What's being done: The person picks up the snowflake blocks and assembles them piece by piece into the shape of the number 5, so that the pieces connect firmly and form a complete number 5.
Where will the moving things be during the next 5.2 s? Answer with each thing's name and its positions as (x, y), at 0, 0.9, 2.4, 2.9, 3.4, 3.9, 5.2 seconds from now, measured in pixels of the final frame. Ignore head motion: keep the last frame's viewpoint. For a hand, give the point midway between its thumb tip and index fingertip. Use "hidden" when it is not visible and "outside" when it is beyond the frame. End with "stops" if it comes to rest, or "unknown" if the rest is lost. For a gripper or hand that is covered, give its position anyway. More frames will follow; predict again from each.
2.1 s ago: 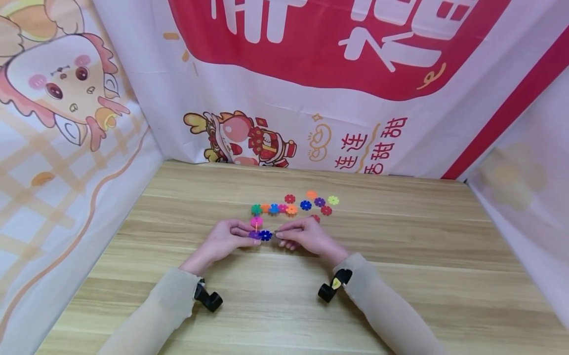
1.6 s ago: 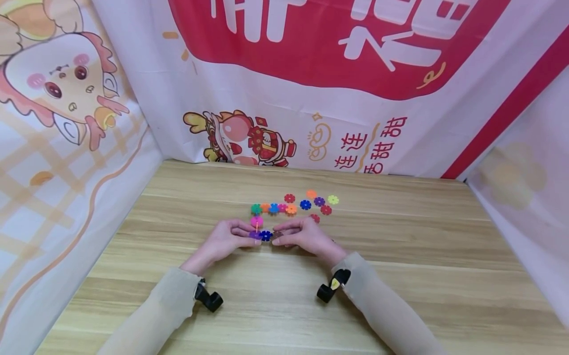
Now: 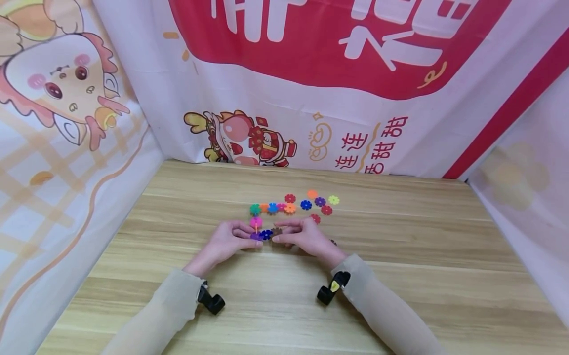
multicolored snowflake block assembly: (257, 222) (259, 231) (265, 246) stops
brown snowflake block: (276, 232) (281, 231) (287, 226) (287, 226) (287, 227) stops
brown snowflake block: (333, 243) (333, 243) (333, 243) (330, 244) (330, 245) (322, 229) (296, 225)
left hand: (253, 237) (257, 230) (280, 228) stops
right hand: (270, 231) (279, 229) (326, 230) (326, 243) (326, 242) (319, 226) (296, 221)

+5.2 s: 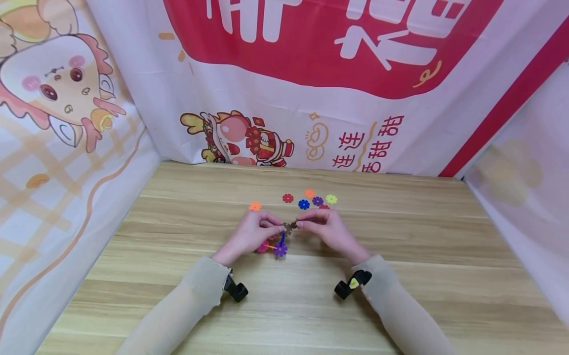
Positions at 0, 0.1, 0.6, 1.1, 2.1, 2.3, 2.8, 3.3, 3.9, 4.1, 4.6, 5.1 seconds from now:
right hand: (294, 221) (293, 219) (292, 217) (289, 216) (308, 203) (316, 200) (308, 214) (306, 219) (309, 215) (311, 212) (310, 207) (301, 209)

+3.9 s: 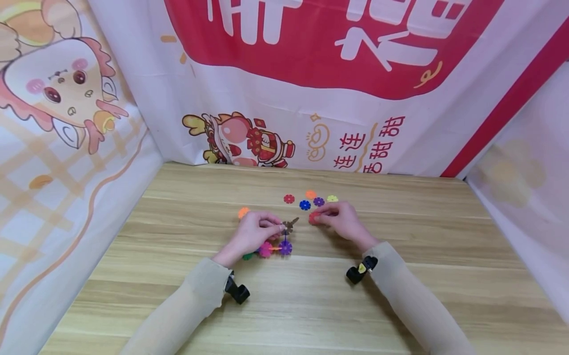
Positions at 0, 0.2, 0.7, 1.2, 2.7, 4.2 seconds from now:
multicolored snowflake block assembly: (266, 250) (265, 251) (266, 250) (265, 250) (266, 249) (270, 265)
red snowflake block: (315, 218) (316, 214) (313, 209) (304, 212) (300, 215) (289, 215)
right hand: (310, 216) (312, 213) (311, 207) (302, 210) (296, 213) (292, 205)

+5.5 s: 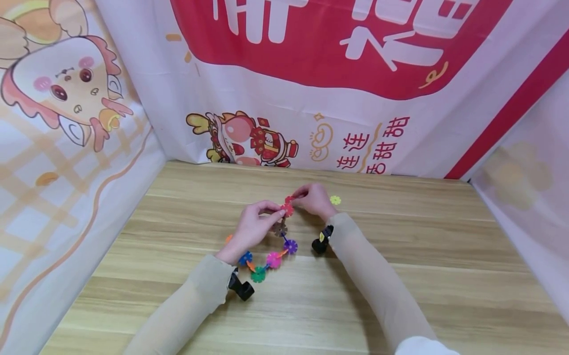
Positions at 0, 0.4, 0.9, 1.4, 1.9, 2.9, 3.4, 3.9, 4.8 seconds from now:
red snowflake block: (290, 200) (289, 198) (294, 194) (297, 199) (298, 203) stops
right hand: (288, 200) (287, 197) (291, 194) (295, 199) (297, 203) stops

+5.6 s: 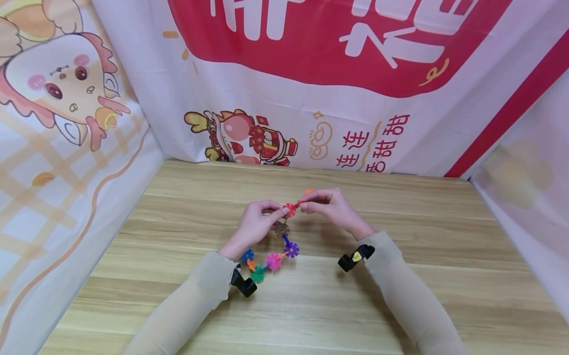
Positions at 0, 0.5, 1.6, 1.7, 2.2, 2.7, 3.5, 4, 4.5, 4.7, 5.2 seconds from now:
multicolored snowflake block assembly: (274, 261) (273, 262) (274, 261) (275, 262) (282, 261) (293, 263) (298, 264) stops
brown snowflake block: (283, 229) (281, 228) (282, 229) (284, 228) (290, 230) (294, 232) stops
brown snowflake block: (285, 220) (285, 221) (287, 221) (288, 220) (290, 221) (293, 222) stops
dark blue snowflake block: hidden hidden hidden hidden hidden (313, 206) (314, 204) (317, 199) (314, 193) (314, 193) (311, 198)
right hand: (296, 203) (295, 205) (296, 207) (297, 207) (298, 203) (307, 196) (308, 202) (313, 197) (314, 190) (313, 190) (309, 194)

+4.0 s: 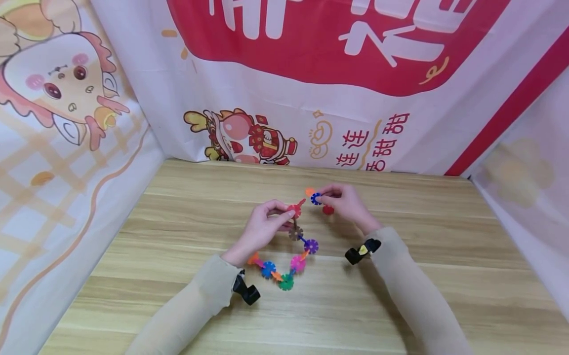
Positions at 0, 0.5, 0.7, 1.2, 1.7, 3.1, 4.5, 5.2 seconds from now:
multicolored snowflake block assembly: (298, 264) (298, 264) (299, 264) (298, 264) (297, 266) (319, 263) stops
red snowflake block: (295, 211) (296, 211) (297, 211) (298, 211) (297, 213) (291, 221) stops
red snowflake block: (301, 202) (303, 202) (304, 203) (303, 204) (302, 206) (294, 212) stops
dark blue snowflake block: (317, 198) (314, 192) (314, 192) (310, 197) (308, 199) (299, 202) stops
red snowflake block: (328, 210) (328, 210) (328, 210) (328, 210) (328, 210) hidden (327, 210) (320, 200)
right hand: (312, 196) (313, 189) (313, 189) (309, 194) (306, 195) (300, 200) (324, 209) (318, 200)

